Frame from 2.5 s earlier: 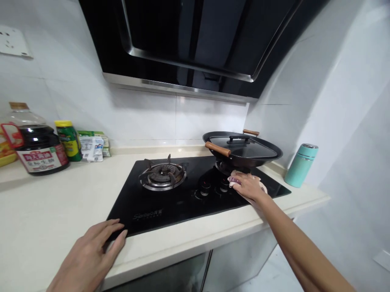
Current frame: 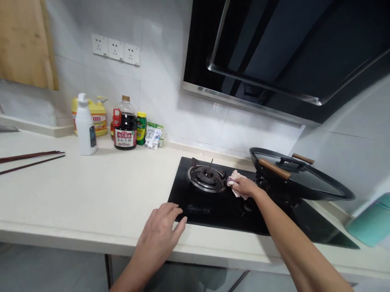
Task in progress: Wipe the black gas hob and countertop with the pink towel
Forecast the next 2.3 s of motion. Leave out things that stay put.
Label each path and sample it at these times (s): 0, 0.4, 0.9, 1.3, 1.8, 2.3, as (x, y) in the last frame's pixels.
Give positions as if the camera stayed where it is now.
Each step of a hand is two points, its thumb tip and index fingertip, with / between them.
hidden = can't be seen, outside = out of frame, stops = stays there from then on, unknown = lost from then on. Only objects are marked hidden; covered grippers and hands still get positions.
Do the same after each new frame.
pink towel: (238, 182) (234, 190) (221, 210) (207, 206) (193, 224) (314, 248)
left hand: (182, 218)/(183, 214) (181, 218)/(183, 214) (181, 219)/(183, 215) (178, 212)/(177, 200) (165, 199)/(165, 196) (178, 206)/(175, 206)
right hand: (229, 186)/(232, 185) (230, 199)/(227, 194) (216, 222)/(212, 213) (194, 201)/(193, 192) (175, 242)/(174, 225) (299, 243)/(297, 238)

